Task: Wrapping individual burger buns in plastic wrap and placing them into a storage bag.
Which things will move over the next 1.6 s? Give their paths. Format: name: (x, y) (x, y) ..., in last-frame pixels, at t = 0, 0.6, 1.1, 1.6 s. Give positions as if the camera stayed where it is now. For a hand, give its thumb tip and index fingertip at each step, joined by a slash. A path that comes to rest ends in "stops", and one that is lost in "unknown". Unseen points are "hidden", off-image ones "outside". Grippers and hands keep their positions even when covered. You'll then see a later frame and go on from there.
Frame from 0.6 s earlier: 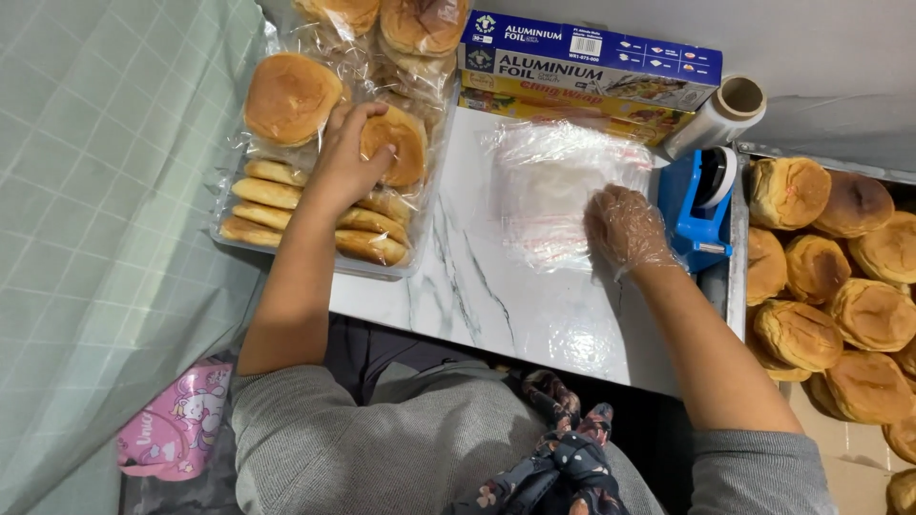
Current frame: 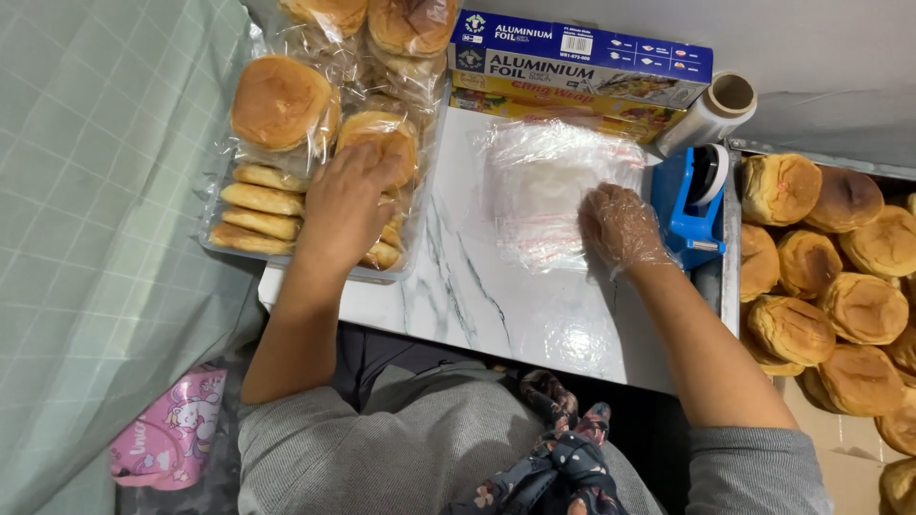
left hand: (392, 211)/(399, 166) (360, 177)/(393, 155) (366, 197)/(390, 153) (531, 211)/(534, 172)
right hand: (592, 202)/(588, 210) (584, 217)/(592, 204) (586, 213)/(591, 205) (598, 223)/(589, 206)

